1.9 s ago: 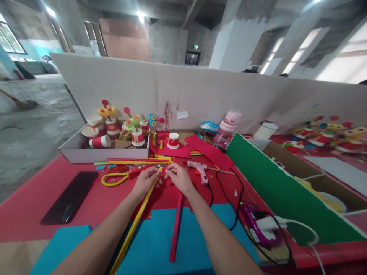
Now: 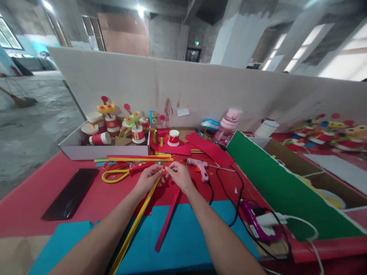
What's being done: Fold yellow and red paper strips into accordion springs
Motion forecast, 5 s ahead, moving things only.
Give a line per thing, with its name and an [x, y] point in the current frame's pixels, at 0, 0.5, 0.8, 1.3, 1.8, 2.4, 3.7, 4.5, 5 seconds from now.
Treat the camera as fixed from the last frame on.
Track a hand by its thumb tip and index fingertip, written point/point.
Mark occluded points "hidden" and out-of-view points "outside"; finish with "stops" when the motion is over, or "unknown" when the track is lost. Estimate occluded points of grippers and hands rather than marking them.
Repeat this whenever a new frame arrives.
yellow paper strip: [138, 218] [137, 220] [147, 221] [135, 218] [143, 210] [149, 211] [188, 152] [182, 151] [187, 155]
red paper strip: [170, 212] [170, 211] [170, 212] [185, 211] [194, 204] [177, 170] [148, 117] [144, 142] [145, 139]
left hand: [166, 170]/[165, 170] [166, 171]/[165, 169] [164, 170]/[165, 171] [157, 164]/[157, 167] [157, 162]/[155, 165] [164, 166]/[164, 169] [149, 159]/[147, 159] [164, 168]/[161, 169] [162, 167]/[160, 170]
right hand: [166, 167]/[168, 171] [165, 167]/[168, 171] [165, 167]/[168, 171] [170, 162]/[170, 167] [161, 169]/[161, 165] [164, 165]/[165, 166] [160, 169]/[159, 165] [164, 167]/[165, 169] [163, 168]/[164, 166]

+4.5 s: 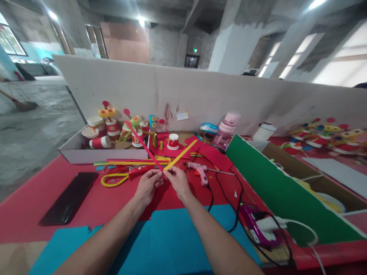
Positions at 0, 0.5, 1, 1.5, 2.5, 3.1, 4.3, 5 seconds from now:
yellow paper strip: [181, 155] [187, 159] [183, 163] [189, 170] [112, 202] [108, 170] [131, 160] [135, 151]
red paper strip: [144, 146] [145, 142] [147, 143] [153, 148] [154, 145] [155, 145] [156, 144] [206, 149]
left hand: [163, 172]/[161, 172] [162, 171]/[160, 173] [160, 169]/[157, 172] [161, 171]/[159, 174] [163, 179]/[161, 174] [161, 170]/[158, 177] [164, 173]/[162, 180] [161, 172]/[160, 178]
right hand: [164, 170]/[164, 173] [163, 171]/[164, 170] [165, 170]/[166, 169] [162, 172]/[163, 170] [165, 168]/[166, 169] [163, 171]/[164, 173] [164, 170]/[164, 172] [175, 163]/[173, 162]

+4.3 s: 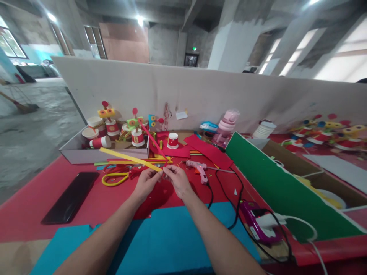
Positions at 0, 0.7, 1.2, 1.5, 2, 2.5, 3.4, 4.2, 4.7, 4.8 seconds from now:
yellow paper strip: [131, 159] [134, 151] [136, 144] [146, 140] [149, 142] [148, 140] [153, 150] stops
red paper strip: [155, 143] [204, 147] [190, 159] [190, 160] [196, 170] [197, 164] [198, 176] [201, 173] [203, 174] [205, 174]
right hand: [163, 168]/[163, 170] [173, 162]/[172, 161] [160, 175]/[161, 173] [161, 171]/[161, 171] [162, 169]/[163, 169] [162, 170]/[164, 168] [160, 174]/[161, 169] stops

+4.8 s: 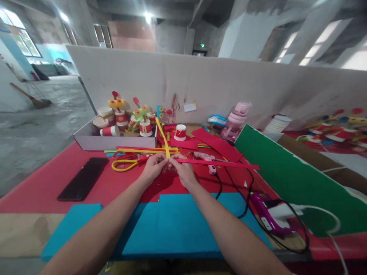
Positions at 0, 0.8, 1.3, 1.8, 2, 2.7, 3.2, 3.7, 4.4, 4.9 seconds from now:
yellow paper strip: [164, 137] [168, 143] [166, 144] [166, 144] [166, 144] [167, 141] [170, 145] [171, 145] [180, 144] [198, 148]
red paper strip: [214, 163] [196, 161] [193, 161] [187, 168] [187, 173] [176, 151] [137, 161] [137, 158] [136, 160] [141, 140]

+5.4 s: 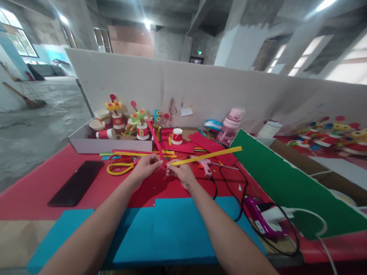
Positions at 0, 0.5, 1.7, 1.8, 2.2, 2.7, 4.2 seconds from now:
yellow paper strip: [206, 156] [205, 156] [209, 164] [208, 162] [205, 159] [209, 165] [121, 170]
red paper strip: [157, 141] [155, 142] [165, 146] [163, 146] [162, 144] [162, 145] [170, 149]

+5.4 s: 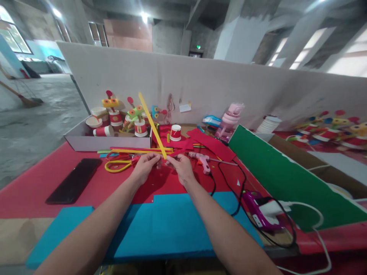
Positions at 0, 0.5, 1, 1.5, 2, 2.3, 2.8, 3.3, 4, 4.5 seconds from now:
yellow paper strip: [153, 125] [152, 128] [151, 124] [156, 127] [157, 125] [168, 123] [170, 124] [168, 134] [180, 133] [179, 136]
red paper strip: [185, 150] [186, 152] [187, 151] [193, 156] [188, 201] [120, 152] [117, 160] [124, 154] [133, 146] [136, 143]

